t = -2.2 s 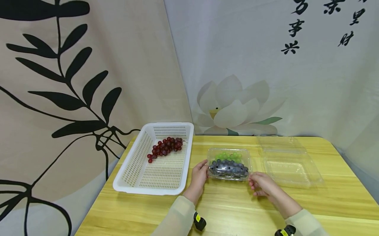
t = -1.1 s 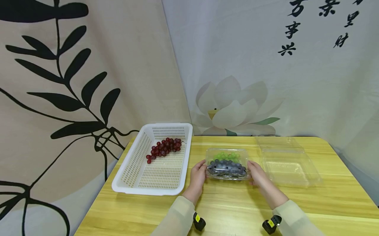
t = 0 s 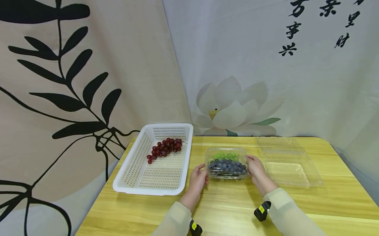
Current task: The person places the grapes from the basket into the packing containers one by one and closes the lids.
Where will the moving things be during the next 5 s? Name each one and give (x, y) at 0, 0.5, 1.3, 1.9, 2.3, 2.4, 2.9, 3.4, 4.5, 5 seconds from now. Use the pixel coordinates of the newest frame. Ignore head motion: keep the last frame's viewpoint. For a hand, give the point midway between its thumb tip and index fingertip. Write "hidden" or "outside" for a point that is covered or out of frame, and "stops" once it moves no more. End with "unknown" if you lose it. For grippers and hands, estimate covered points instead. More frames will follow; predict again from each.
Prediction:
clear container of green and black grapes: (227, 164) (227, 162) (227, 162) (226, 156) stops
left hand: (203, 169) (204, 169) (203, 166) (202, 160) (202, 158) (202, 158) (202, 160) (206, 162) (186, 141) (167, 135)
right hand: (243, 157) (243, 156) (246, 165) (244, 158) (244, 156) (244, 156) (245, 157) (246, 155) (311, 159) (310, 166)

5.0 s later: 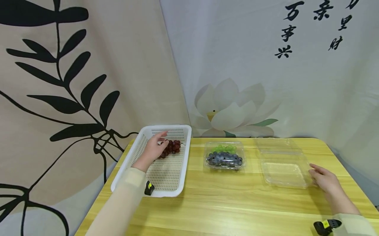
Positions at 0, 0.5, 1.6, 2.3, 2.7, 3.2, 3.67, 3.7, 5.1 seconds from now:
bunch of red grapes: (168, 149) (168, 149) (166, 148) (168, 149) (168, 148) (170, 147) (171, 148) (171, 148) (179, 131)
left hand: (165, 136) (158, 137) (156, 150) (160, 151) (162, 150) (163, 147) (164, 144) (164, 144) (168, 127)
right hand: (307, 166) (307, 167) (307, 167) (307, 167) (308, 167) (308, 167) (305, 167) (305, 167) (299, 166)

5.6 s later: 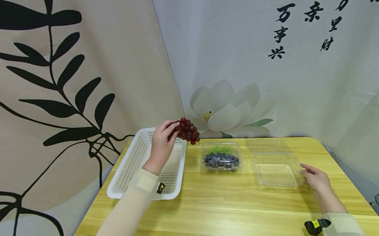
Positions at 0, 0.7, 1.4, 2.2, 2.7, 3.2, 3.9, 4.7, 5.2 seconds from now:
bunch of red grapes: (186, 131) (199, 132) (219, 133) (236, 139) (245, 144) (258, 146) (272, 158) (275, 166) (276, 170)
left hand: (176, 127) (189, 127) (208, 127) (227, 134) (235, 138) (249, 141) (264, 151) (272, 159) (274, 163)

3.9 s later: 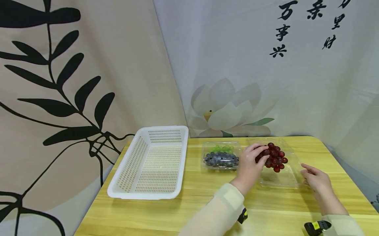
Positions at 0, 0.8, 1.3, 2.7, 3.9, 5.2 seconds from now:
bunch of red grapes: (274, 157) (277, 166) (277, 169) (270, 169) stops
left hand: (266, 151) (273, 158) (276, 163) (264, 165) (263, 165) (255, 173)
right hand: (296, 165) (298, 167) (297, 166) (298, 168) (298, 168) (282, 160)

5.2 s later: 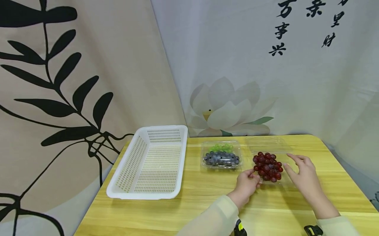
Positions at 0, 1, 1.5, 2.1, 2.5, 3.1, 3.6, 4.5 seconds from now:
right hand: (282, 159) (263, 170) (277, 170) (261, 163) (260, 162) (264, 158) (263, 163) (271, 169)

